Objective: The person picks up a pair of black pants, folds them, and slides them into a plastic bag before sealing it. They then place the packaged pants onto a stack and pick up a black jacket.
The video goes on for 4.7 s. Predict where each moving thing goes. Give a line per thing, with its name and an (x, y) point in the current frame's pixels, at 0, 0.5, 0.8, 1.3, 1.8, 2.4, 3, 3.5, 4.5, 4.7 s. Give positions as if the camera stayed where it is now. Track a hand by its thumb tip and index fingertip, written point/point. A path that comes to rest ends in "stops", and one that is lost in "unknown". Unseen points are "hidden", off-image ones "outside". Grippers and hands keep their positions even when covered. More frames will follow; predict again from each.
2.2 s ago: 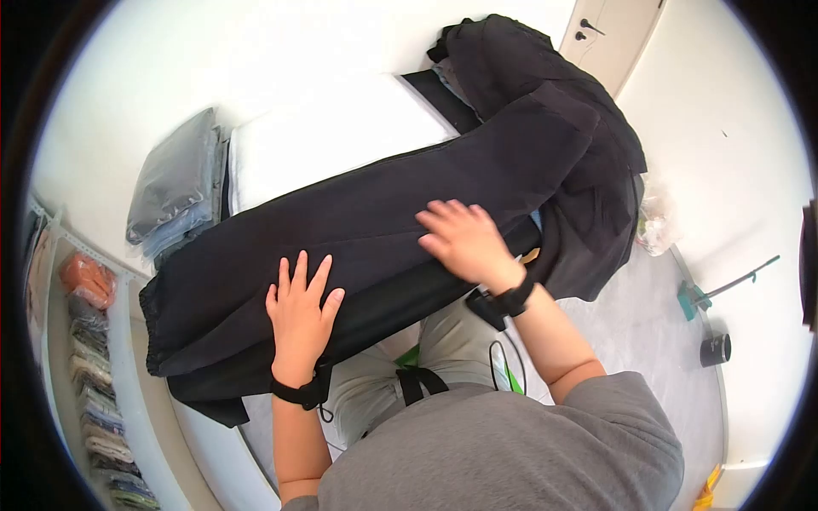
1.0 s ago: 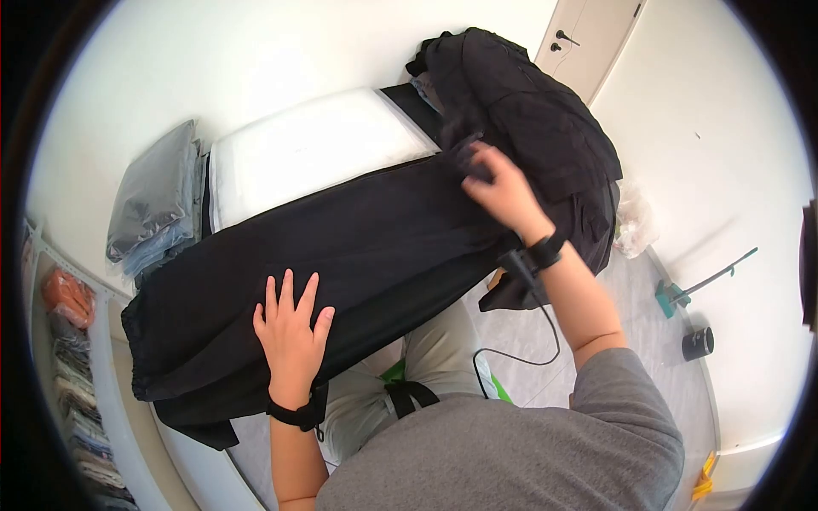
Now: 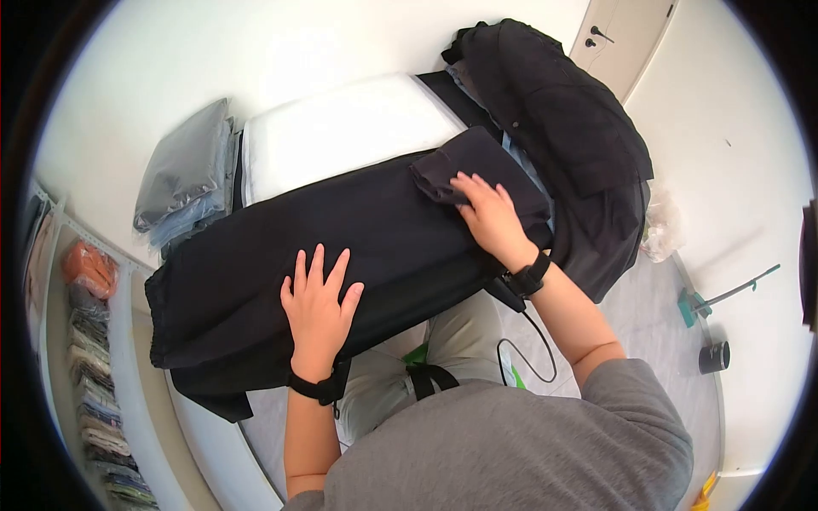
black pants: (358, 230) (347, 240) (337, 241) (307, 252) (297, 250) (289, 261) (295, 259) (325, 238) (374, 214) (376, 214)
right hand: (463, 208)/(454, 180) (407, 236)/(402, 208) (386, 242)/(382, 213) (370, 227)/(368, 203) (322, 261)/(318, 237) (314, 292)/(306, 258) (311, 297)/(306, 258) (313, 298)/(311, 259) (439, 207)/(445, 188) (431, 184)/(435, 184)

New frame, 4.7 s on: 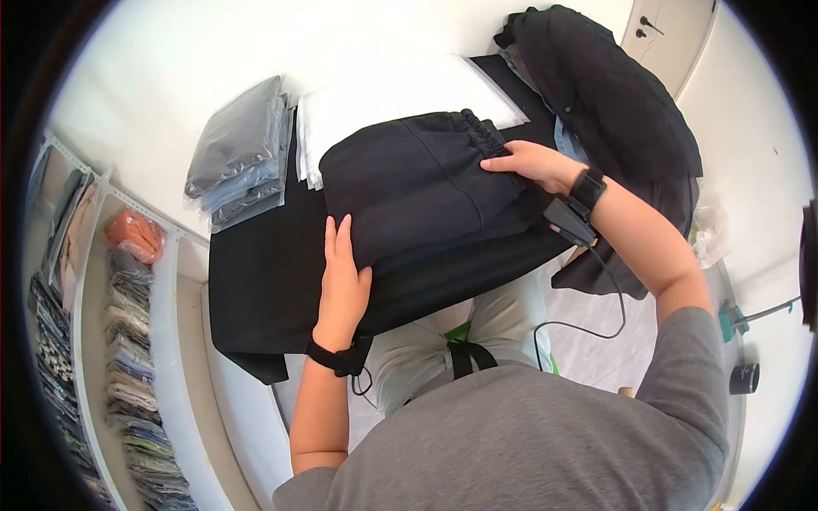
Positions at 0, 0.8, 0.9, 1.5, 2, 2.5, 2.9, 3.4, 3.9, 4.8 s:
black pants: (428, 185) (444, 191) (445, 191) (435, 189) (439, 190) (438, 184) (444, 178) (446, 201) (457, 195) (519, 216)
left hand: (363, 267)/(348, 216) (362, 257)/(402, 220) (368, 260)/(402, 222) (409, 243)/(411, 207) (357, 177)/(359, 190) (362, 175)/(362, 168) (344, 227)/(358, 216) (353, 242)/(342, 222) (345, 215)/(342, 202) (328, 162)/(326, 167)
right hand: (483, 160)/(487, 162) (511, 165)/(509, 159) (511, 168)/(510, 163) (482, 208)/(476, 174) (511, 160)/(517, 166) (512, 159)/(502, 164) (553, 175)/(526, 160) (527, 160)/(514, 176) (543, 174)/(526, 183) (605, 222)/(583, 225)

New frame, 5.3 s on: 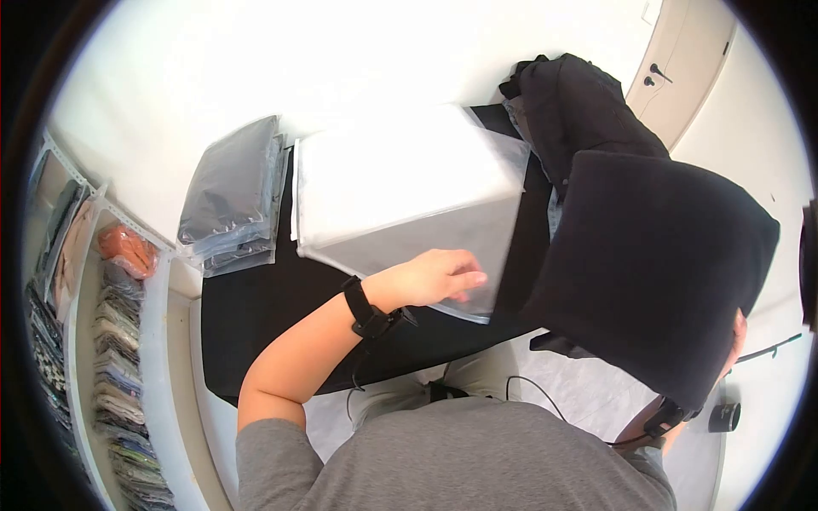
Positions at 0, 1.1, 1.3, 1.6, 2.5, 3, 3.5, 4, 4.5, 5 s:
black pants: (654, 268) (448, 276) (451, 271) (446, 273) (444, 273) (456, 264) (499, 249) (513, 250) (499, 259) (508, 254)
clear plastic zip bag: (422, 224) (460, 181) stops
left hand: (462, 276)/(454, 275) (353, 311)/(364, 300) (358, 300)/(366, 287) (357, 314)/(361, 284) (356, 276)/(367, 272) (428, 278)/(422, 235) (516, 277)/(497, 221) (520, 326)/(528, 276) (509, 334)/(527, 295) (417, 295)/(426, 254)
right hand: (735, 311)/(722, 294) (526, 276)/(512, 277) (526, 269)/(514, 267) (519, 270)/(512, 267) (458, 306)/(455, 269) (455, 309)/(453, 272) (480, 315)/(474, 276) (552, 259)/(519, 275) (525, 278)/(510, 267) (542, 272)/(525, 264)

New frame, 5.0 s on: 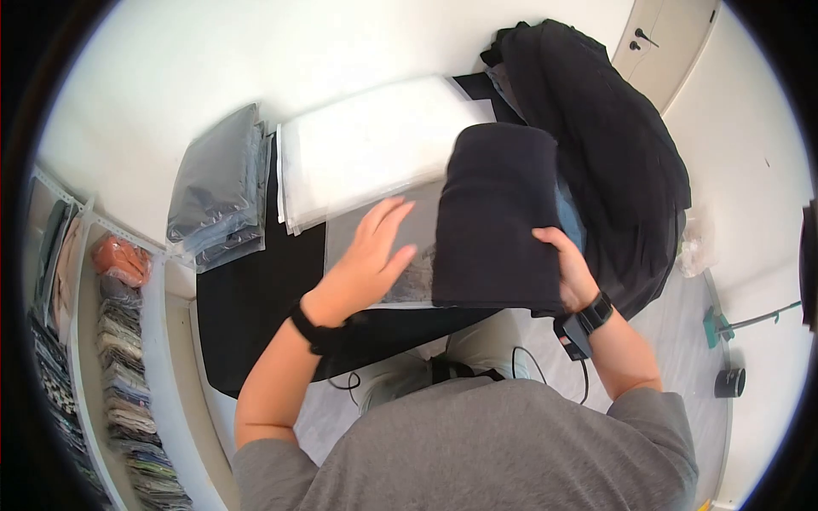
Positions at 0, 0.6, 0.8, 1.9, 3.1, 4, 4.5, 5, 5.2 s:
black pants: (501, 217) (625, 218) (634, 228) (515, 284) (477, 265) (453, 201) (437, 214) (416, 229) (417, 228)
clear plastic zip bag: (409, 211) (428, 200) (433, 202) (419, 212) (437, 171) (447, 201) (430, 217) (416, 223) (414, 225)
left hand: (409, 265)/(416, 221) (400, 282)/(399, 250) (412, 285)/(408, 257) (389, 243)/(426, 197) (439, 264)/(511, 232) (405, 311)/(393, 262) (375, 325)/(382, 303) (361, 326)/(343, 300) (361, 326)/(354, 298)
right hand: (538, 233)/(520, 226) (655, 261)/(634, 244) (661, 270)/(642, 253) (552, 309)/(561, 254) (502, 243)/(491, 225) (463, 183)/(492, 163) (459, 168)/(478, 150) (389, 300)/(372, 243) (389, 293)/(358, 258)

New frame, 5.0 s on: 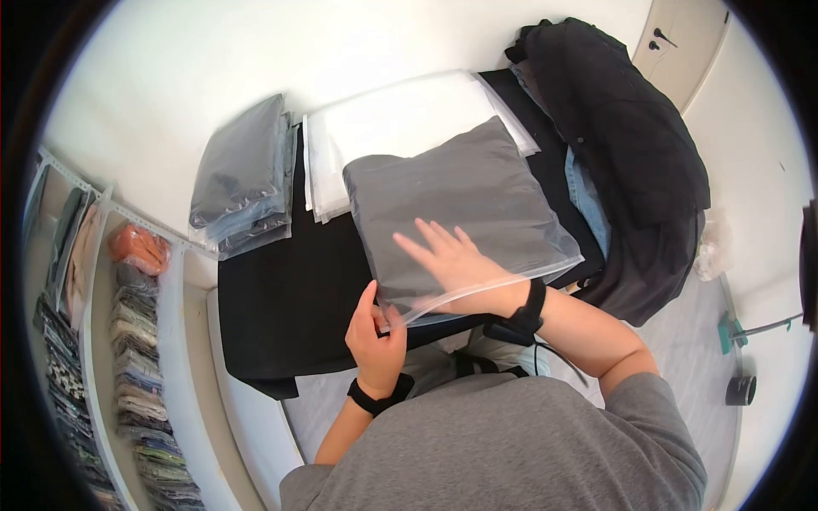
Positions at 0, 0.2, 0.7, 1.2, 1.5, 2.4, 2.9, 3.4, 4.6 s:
black pants: (450, 217) (449, 217) (420, 180) (408, 160) (406, 157) (382, 149) (381, 147) hidden (382, 146)
clear plastic zip bag: (450, 211) (447, 213) (432, 198) (426, 185) (426, 184) (407, 183) (400, 181) (402, 175) (407, 181)
left hand: (391, 313)/(374, 285) (390, 313)/(387, 283) (407, 318)/(425, 290) (417, 321)/(436, 295) (412, 318)/(421, 291) (414, 310)/(424, 294) (403, 308)/(414, 290) (418, 314)/(437, 295) (404, 316)/(427, 290)
right hand: (420, 287)/(406, 230) (419, 281)/(389, 245) (420, 225)/(371, 218) (406, 208)/(359, 204) (427, 202)/(387, 176) (365, 210)/(327, 197) (363, 213)/(332, 203) unknown

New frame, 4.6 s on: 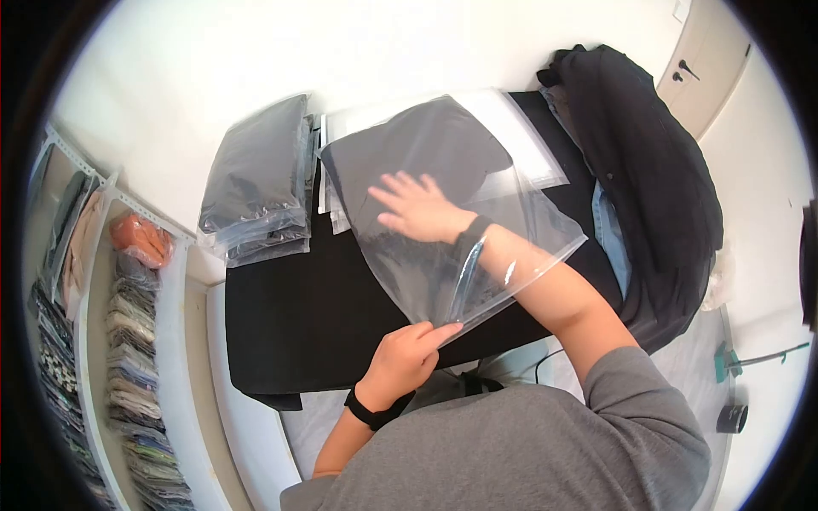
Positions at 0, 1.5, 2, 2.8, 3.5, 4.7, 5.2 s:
black pants: (415, 166) (420, 167) (455, 200) (462, 242) (461, 242) (453, 233) (453, 233)
clear plastic zip bag: (445, 211) (443, 213) (469, 257) (473, 276) (468, 253) (456, 235) (455, 239)
left hand: (432, 350)/(458, 327) (381, 229)/(379, 230) (377, 265)/(374, 248) (372, 334)/(384, 330) (365, 283)/(373, 318) (438, 298)/(448, 253) (419, 279)/(433, 240)
right hand: (386, 217)/(381, 186) (489, 175)/(492, 181) (540, 232)/(531, 218) (568, 297)/(559, 291) (499, 299)/(495, 269) (503, 276)/(485, 244) (504, 275)/(488, 242)

